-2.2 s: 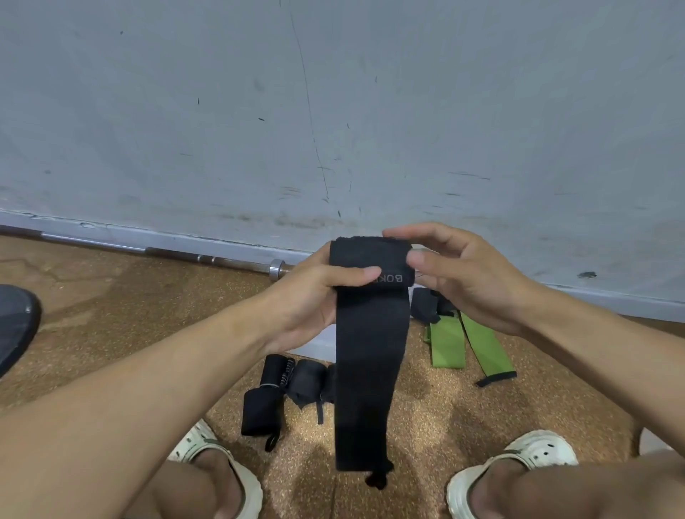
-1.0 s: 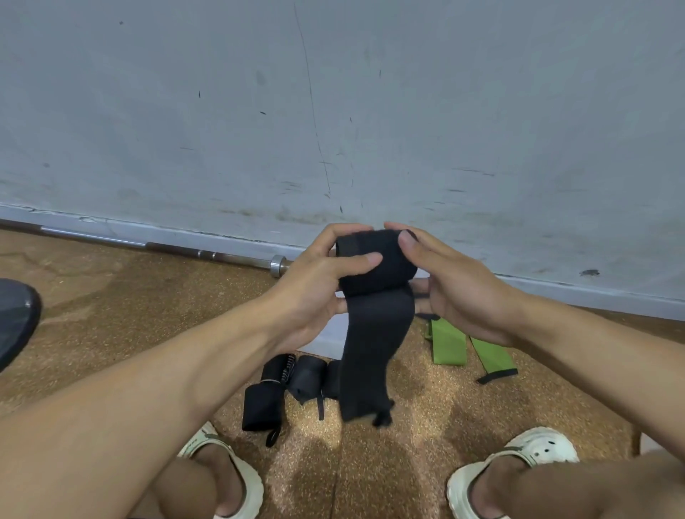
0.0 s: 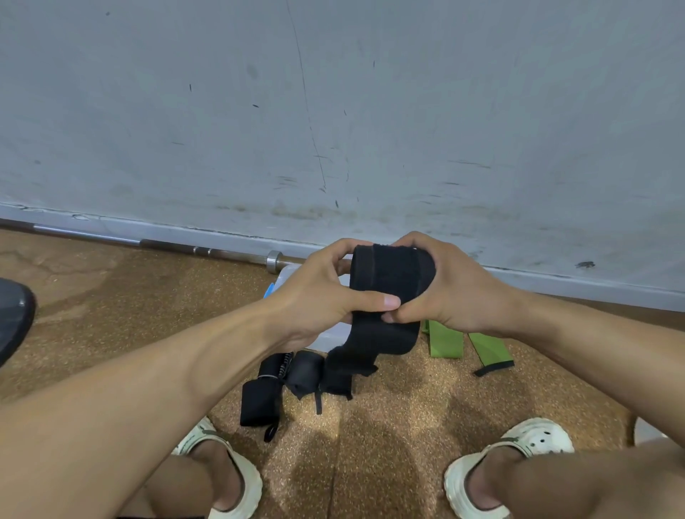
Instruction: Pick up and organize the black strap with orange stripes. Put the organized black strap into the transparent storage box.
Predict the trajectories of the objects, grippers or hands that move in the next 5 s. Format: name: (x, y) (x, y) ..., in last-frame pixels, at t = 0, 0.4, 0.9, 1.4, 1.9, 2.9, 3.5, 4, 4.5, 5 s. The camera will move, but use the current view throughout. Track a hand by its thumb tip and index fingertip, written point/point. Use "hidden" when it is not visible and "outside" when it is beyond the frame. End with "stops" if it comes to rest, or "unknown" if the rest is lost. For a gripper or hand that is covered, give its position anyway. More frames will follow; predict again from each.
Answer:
black wrist wrap with grey lettering: (387, 287) (379, 292) (380, 280) (380, 270) (382, 253) (358, 282) (339, 295) (315, 285) (312, 263) (291, 367)
left hand: (394, 306)/(385, 259) (386, 272)/(371, 249) (377, 253)/(372, 247) (372, 274)/(364, 225) (368, 239)/(378, 252) (342, 249)/(338, 240) (316, 267)/(341, 276) (284, 265)/(307, 277) (287, 250)/(295, 265) (262, 300)/(256, 299)
right hand: (386, 319)/(385, 264) (374, 312)/(372, 235) (388, 268)/(381, 232) (399, 234)/(378, 229) (393, 271)/(386, 226) (362, 265)/(380, 222) (333, 284)/(350, 246) (315, 291)/(322, 281) (312, 255)/(316, 255) (283, 363)/(299, 357)

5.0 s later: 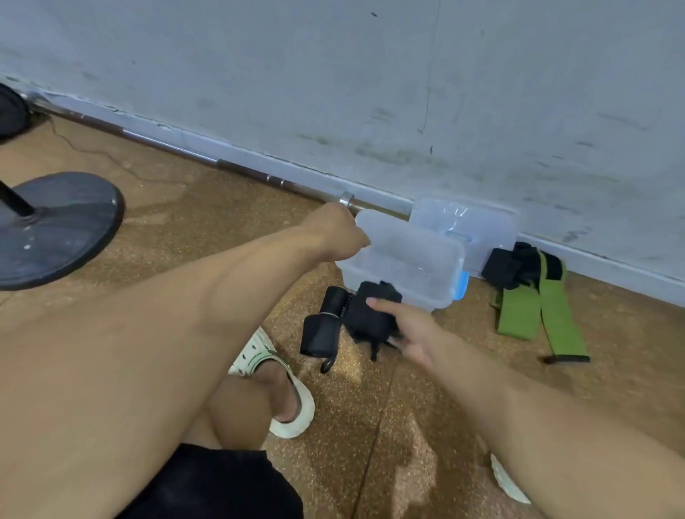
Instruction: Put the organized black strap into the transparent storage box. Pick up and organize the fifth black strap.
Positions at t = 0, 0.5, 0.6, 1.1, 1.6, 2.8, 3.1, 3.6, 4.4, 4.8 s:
black wrist wrap with grey lettering: (370, 311) (355, 365) (355, 363) (354, 356) stops
black XUEYING strap: (503, 268) (503, 268) (503, 268) (503, 268) (503, 268) (503, 268) (503, 268) (498, 264) (660, 200) (612, 185)
black XUEYING strap with rounded tab: (527, 258) (527, 258) (527, 258) (527, 258) (527, 258) (527, 258) (527, 258) (527, 258) (571, 272) (510, 326)
left hand: (364, 237)/(355, 235) (363, 270)/(345, 264) (362, 271)/(344, 266) (368, 273)/(354, 257) (369, 275)/(355, 258) (505, 282)/(492, 264) (519, 283)/(509, 266) (512, 274)/(510, 258) (515, 273)/(510, 246) (590, 254)/(588, 229)
right hand: (364, 305)/(377, 303) (344, 354)/(364, 359) (344, 352)/(366, 356) (357, 350)/(386, 354) (353, 349)/(374, 359) (492, 297)/(507, 299) (509, 294)/(528, 290) (499, 278)/(508, 268) outside outside

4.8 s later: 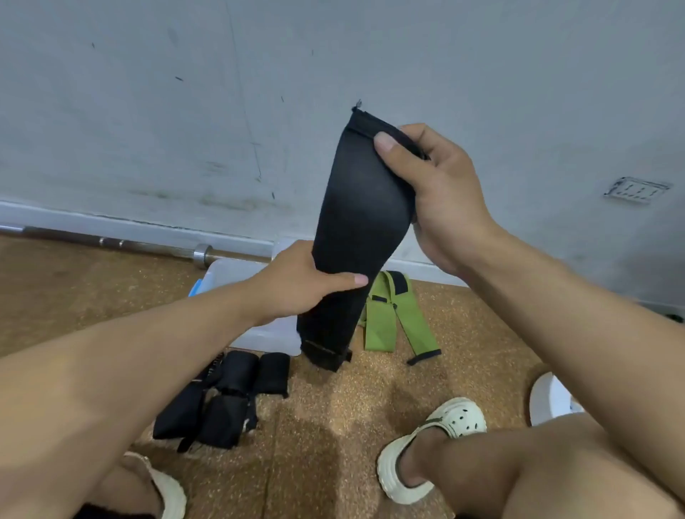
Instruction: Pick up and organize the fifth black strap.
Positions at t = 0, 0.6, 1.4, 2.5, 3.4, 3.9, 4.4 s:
black XUEYING strap: (356, 225) (302, 298) (335, 315) (332, 317) (305, 344) (286, 313) (279, 322)
black XUEYING strap with rounded tab: (324, 354) (316, 380) (306, 339) (285, 241) (367, 300) (403, 301) (402, 317)
left hand: (366, 278)/(364, 258) (275, 226)/(295, 255) (313, 248)/(298, 265) (279, 224)/(265, 224) (324, 314)/(318, 281) (266, 324)/(255, 319) (264, 276)/(247, 269)
right hand: (373, 139)/(377, 150) (308, 299)/(296, 302) (326, 266)/(317, 261) (322, 269)/(315, 280) (336, 268)/(368, 266) (387, 269)/(416, 270) (380, 293)/(381, 291)

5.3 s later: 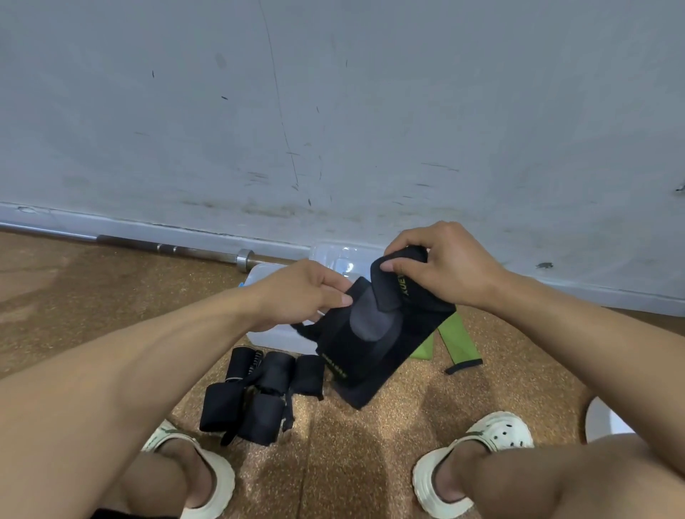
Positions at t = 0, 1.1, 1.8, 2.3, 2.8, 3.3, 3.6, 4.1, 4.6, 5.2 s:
black XUEYING strap: (345, 345) (252, 285) (346, 302) (368, 314) (383, 334) (348, 282) (346, 307) (333, 282) (328, 271) (333, 295)
black XUEYING strap with rounded tab: (412, 300) (476, 288) (421, 334) (438, 348) (428, 345) (445, 304) (411, 302) (407, 304) (379, 295) (379, 306)
left hand: (345, 298)/(363, 303) (226, 256)/(224, 258) (332, 257)/(327, 274) (294, 271)/(327, 246) (376, 328)/(386, 309) (338, 251)/(333, 250) (337, 254)/(336, 248) (330, 250)/(340, 253) (326, 237)/(333, 220) (345, 242)/(353, 232)
right hand: (383, 261)/(384, 260) (459, 249)/(467, 254) (374, 305)/(368, 247) (362, 283)/(368, 297) (369, 277)/(378, 291) (402, 245)/(396, 265) (400, 267)/(393, 269) (398, 264)/(383, 252) (391, 253)/(381, 237) (377, 249)/(373, 237)

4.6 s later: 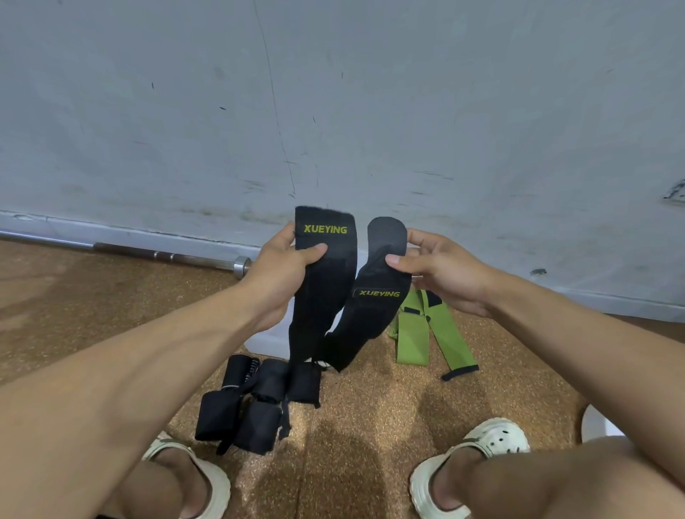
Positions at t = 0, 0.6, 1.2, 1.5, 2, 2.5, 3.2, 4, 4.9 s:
black XUEYING strap: (324, 278) (329, 302) (330, 298) (325, 297) (314, 286) (333, 285) (320, 269) (309, 301) (287, 303)
black XUEYING strap with rounded tab: (375, 302) (374, 312) (382, 312) (377, 307) (368, 317) (374, 311) (404, 342) (387, 327) (449, 324)
left hand: (322, 245)/(329, 228) (341, 249)/(348, 239) (334, 240)/(331, 222) (302, 236)/(295, 229) (302, 232)/(297, 229) (335, 258)/(291, 215) (312, 247)/(262, 195) (313, 249)/(253, 203) (283, 264)/(253, 229)
right hand: (386, 261)/(376, 244) (372, 256)/(369, 244) (366, 248)/(362, 254) (364, 230)/(361, 237) (352, 282)/(342, 285) (372, 229)/(359, 232) (341, 260)/(342, 202) (344, 253)/(369, 206) (403, 276)/(396, 256)

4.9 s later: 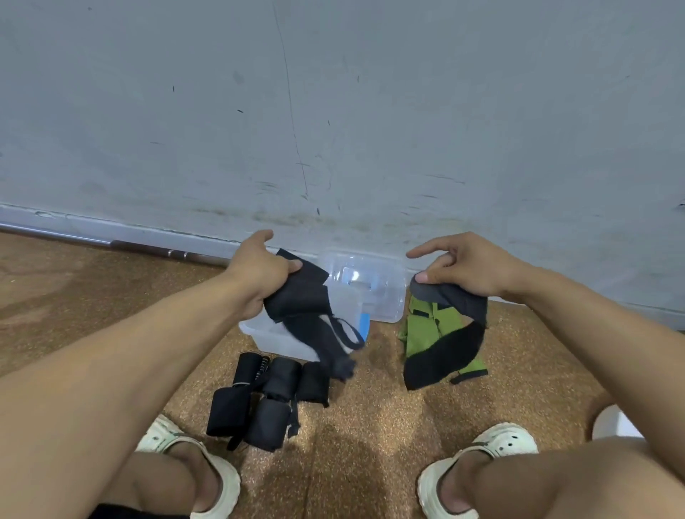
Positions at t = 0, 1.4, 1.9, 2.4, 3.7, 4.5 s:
black XUEYING strap: (302, 302) (344, 248) (344, 244) (344, 252) (381, 293) (361, 300)
black XUEYING strap with rounded tab: (462, 326) (364, 329) (362, 327) (365, 332) (327, 413) (327, 413)
left hand: (299, 264)/(270, 230) (352, 274)/(291, 200) (338, 248)/(277, 198) (332, 240)/(273, 204) (371, 286)/(329, 234) (348, 257)/(323, 211)
right hand: (416, 278)/(409, 259) (361, 267)/(386, 217) (363, 264)/(382, 216) (362, 276)/(375, 228) (393, 231)/(390, 237) (381, 229)/(380, 220)

